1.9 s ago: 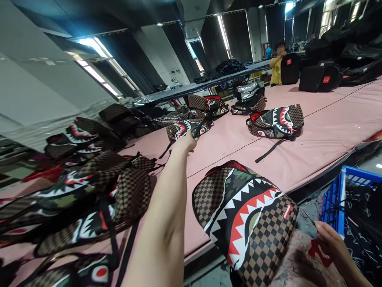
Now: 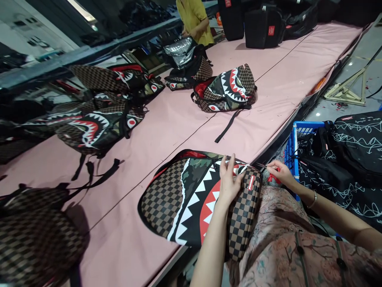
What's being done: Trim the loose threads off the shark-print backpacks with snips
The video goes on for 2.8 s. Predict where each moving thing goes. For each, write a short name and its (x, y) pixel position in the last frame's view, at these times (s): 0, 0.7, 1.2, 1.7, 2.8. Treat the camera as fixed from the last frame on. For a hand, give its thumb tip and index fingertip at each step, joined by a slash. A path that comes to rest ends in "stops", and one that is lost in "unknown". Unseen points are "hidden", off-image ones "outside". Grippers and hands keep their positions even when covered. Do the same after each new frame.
red-handled thread snips: (270, 172) (262, 162) (258, 163) (257, 163) (256, 178)
left hand: (242, 171)/(241, 162) (248, 193)/(246, 187) (247, 194)/(249, 191) (247, 194)/(248, 192) (244, 194)/(247, 194)
right hand: (267, 168)/(267, 169) (262, 165)/(259, 164) (259, 168)/(257, 169) (258, 171)/(255, 172) (258, 181)/(257, 181)

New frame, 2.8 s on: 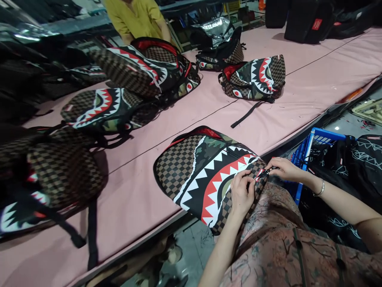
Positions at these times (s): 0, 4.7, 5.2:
checkered camo shark-print backpack: (209, 179) (266, 113) (266, 113)
checkered camo shark-print backpack: (107, 111) (101, 60) (173, 60)
red-handled thread snips: (267, 171) (268, 114) (274, 109)
left hand: (253, 182)/(255, 182) (157, 71)/(158, 76) (231, 59)/(233, 67)
right hand: (269, 174)/(266, 173) (270, 116)/(269, 113) (277, 110)/(277, 112)

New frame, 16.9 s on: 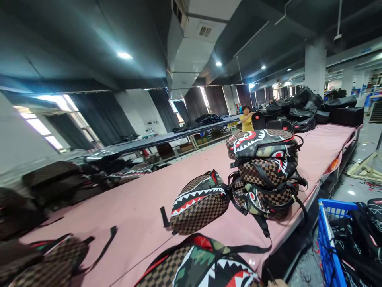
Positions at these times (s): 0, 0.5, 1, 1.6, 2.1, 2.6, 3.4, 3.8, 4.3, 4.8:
checkered camo shark-print backpack: hidden (194, 274) (235, 260) (235, 279) (236, 280) (235, 279) (233, 277) (233, 280) stops
red-handled thread snips: hidden (269, 285) outside outside outside outside outside outside outside outside

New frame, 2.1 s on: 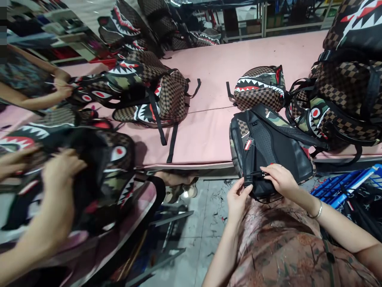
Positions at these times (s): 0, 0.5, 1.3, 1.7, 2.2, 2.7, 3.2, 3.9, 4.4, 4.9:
red-handled thread snips: (264, 174) (261, 177) (265, 173) (262, 175) (246, 164) (251, 166) (254, 164) (248, 172) (246, 180) (255, 170)
left hand: (251, 187)/(247, 178) (254, 187)/(249, 179) (254, 186)/(249, 179) (253, 186)/(248, 180) (248, 183)/(232, 174) (235, 180)/(236, 178) (237, 179)/(237, 177) stops
right hand: (266, 176)/(260, 170) (262, 178)/(257, 175) (265, 176)/(259, 172) (263, 177)/(257, 174) (239, 165)/(243, 167) (250, 166)/(248, 164) (246, 173)/(244, 172) (239, 171)/(240, 166) (231, 168)/(239, 169) (248, 179)/(246, 174)

